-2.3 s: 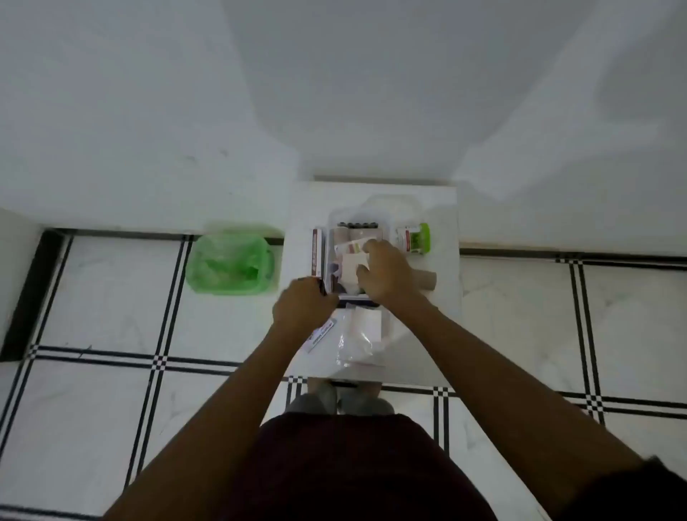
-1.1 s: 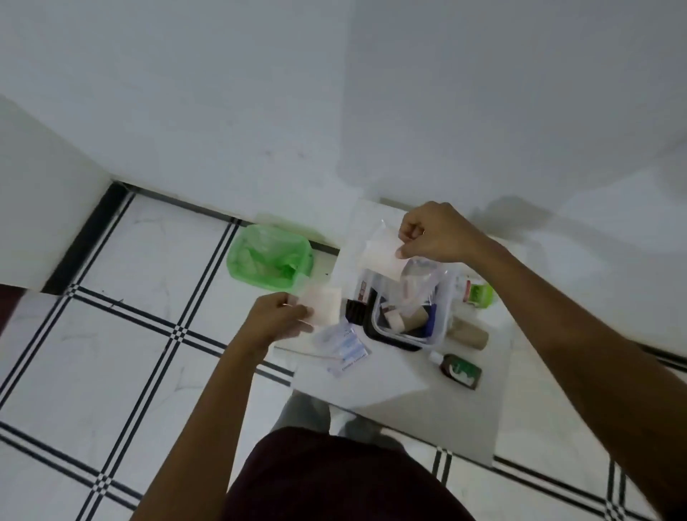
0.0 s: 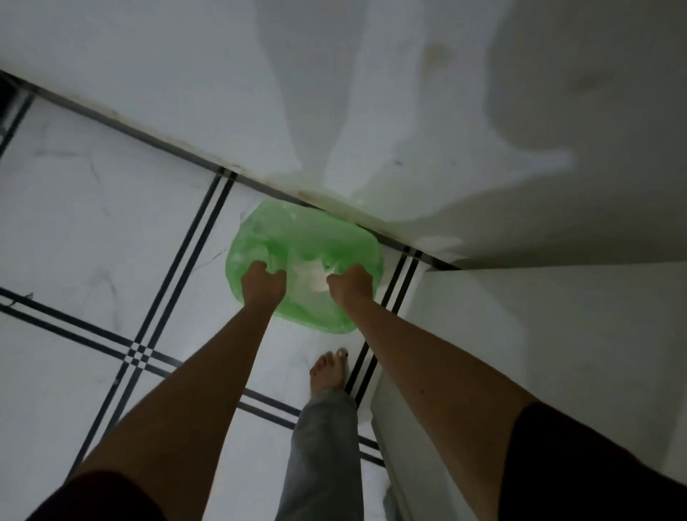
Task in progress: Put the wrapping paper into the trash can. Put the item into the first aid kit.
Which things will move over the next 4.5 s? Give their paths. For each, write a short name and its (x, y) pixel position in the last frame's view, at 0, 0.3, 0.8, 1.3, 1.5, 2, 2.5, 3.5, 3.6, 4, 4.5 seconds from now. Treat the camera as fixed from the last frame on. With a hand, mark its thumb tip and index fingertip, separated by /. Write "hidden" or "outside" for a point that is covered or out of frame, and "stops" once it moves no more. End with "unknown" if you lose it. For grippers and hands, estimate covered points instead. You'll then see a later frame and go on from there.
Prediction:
blue and white adhesive bandage strips: (355, 347) (355, 347) (355, 347) (355, 347) outside outside hidden hidden hidden hidden hidden
left hand: (283, 275)/(270, 273) (272, 309)/(271, 297) outside outside outside outside outside outside outside outside outside
right hand: (330, 280)/(344, 276) (343, 308)/(350, 299) unknown

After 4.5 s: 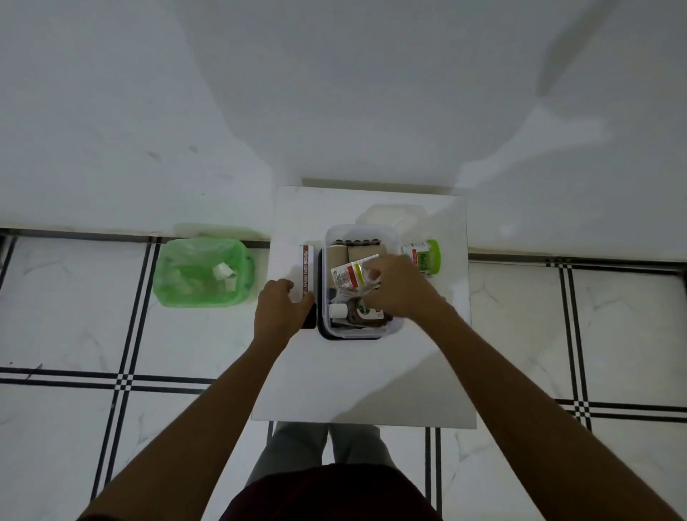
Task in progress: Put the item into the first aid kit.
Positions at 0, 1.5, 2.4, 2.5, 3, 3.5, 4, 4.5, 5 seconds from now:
long white and brown ointment box: (307, 269) (344, 295) (343, 260) (343, 260) (340, 267) stops
white jar with lime green cap: (422, 257) (364, 254) (371, 254) stops
dark pill blister pack: (309, 317) (309, 317) (309, 317) (309, 317) (309, 317) (309, 317) (306, 320) (293, 308) (338, 282)
tan bandage roll: (427, 305) (427, 305) (427, 305) (427, 305) (427, 305) (427, 305) (420, 306) (428, 275) (371, 286)
left hand: (312, 293)/(291, 285) (329, 308)/(331, 285) (354, 275)/(330, 240) (361, 275)/(334, 242) (340, 297)/(335, 267) (337, 276)/(329, 264) (313, 339)/(301, 303) (301, 325)/(284, 301) (357, 291)/(325, 273)
right hand: (368, 301)/(367, 282) (369, 271)/(365, 235) (373, 273)/(382, 240) (373, 273)/(382, 239) (375, 271)/(381, 239) (422, 265)/(417, 241) (418, 313)/(416, 283) (423, 291)/(428, 262) (385, 292)/(380, 286)

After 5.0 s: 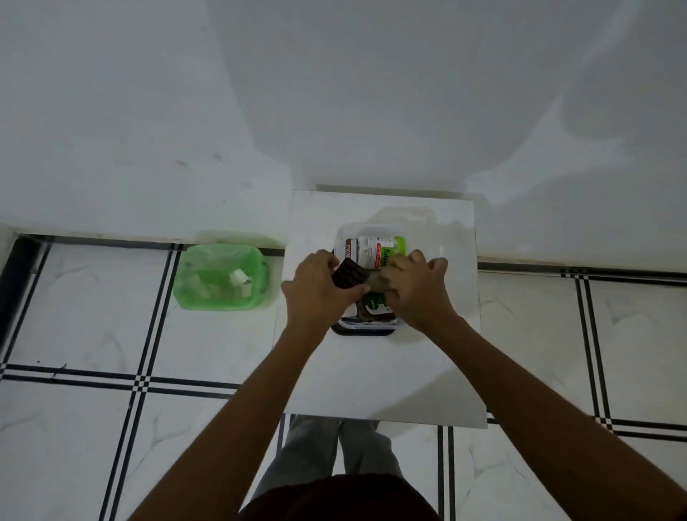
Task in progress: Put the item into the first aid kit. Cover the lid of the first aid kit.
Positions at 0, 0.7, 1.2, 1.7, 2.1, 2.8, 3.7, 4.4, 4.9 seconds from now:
brown bottle with green label and white cap: (370, 305) (370, 305) (370, 305) (320, 319) (339, 322) hidden hidden hidden hidden
long white and brown ointment box: (350, 251) (350, 251) (350, 251) (317, 274) (339, 279) hidden hidden hidden hidden
white jar with lime green cap: (381, 250) (381, 250) (381, 250) (347, 260) (369, 267) hidden hidden hidden hidden
dark pill blister pack: (350, 275) (382, 308) (377, 310) (343, 317) (363, 322) hidden hidden hidden hidden
tan bandage roll: (381, 281) (381, 283) (379, 284) (345, 289) (367, 295) hidden hidden hidden hidden
clear plastic first aid box: (369, 278) (369, 278) (370, 279) (338, 285) (359, 289) (373, 298) hidden hidden hidden
dark lid with first aid label: (363, 332) (363, 332) (363, 332) (384, 297) (432, 290) (377, 297) (360, 295) stops
left hand: (367, 283)/(337, 266) (373, 300)/(363, 289) (335, 295)/(335, 302) (301, 303)/(304, 310) (322, 305)/(326, 314) (342, 287)/(339, 287) (325, 301)/(322, 297) (329, 298)/(327, 300) (332, 323)/(325, 318)
right hand: (395, 287)/(390, 282) (404, 283)/(411, 273) (423, 280)/(418, 292) (395, 319)/(409, 329) (441, 299)/(446, 280) (342, 318)/(345, 307) (397, 316)/(403, 316) (397, 318)/(403, 317) (397, 319)/(401, 324)

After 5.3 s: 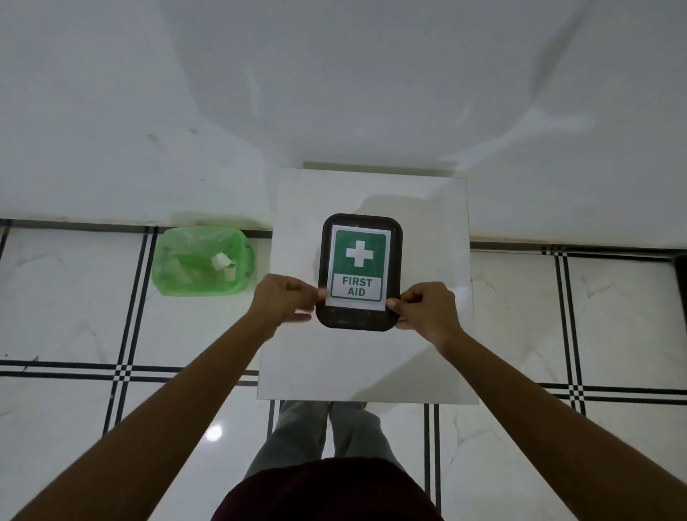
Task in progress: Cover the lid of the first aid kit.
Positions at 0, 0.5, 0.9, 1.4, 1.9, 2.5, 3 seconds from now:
left hand: (325, 289)/(318, 294) (324, 255)/(321, 259) (326, 254)/(319, 250) (334, 212)/(331, 213) (332, 214)/(326, 209) (352, 275)/(339, 243) (354, 274)/(338, 239)
right hand: (388, 301)/(394, 304) (392, 259)/(391, 262) (390, 258)/(392, 259) (391, 221)/(388, 223) (395, 218)/(392, 222) (367, 270)/(385, 245) (370, 273)/(387, 249)

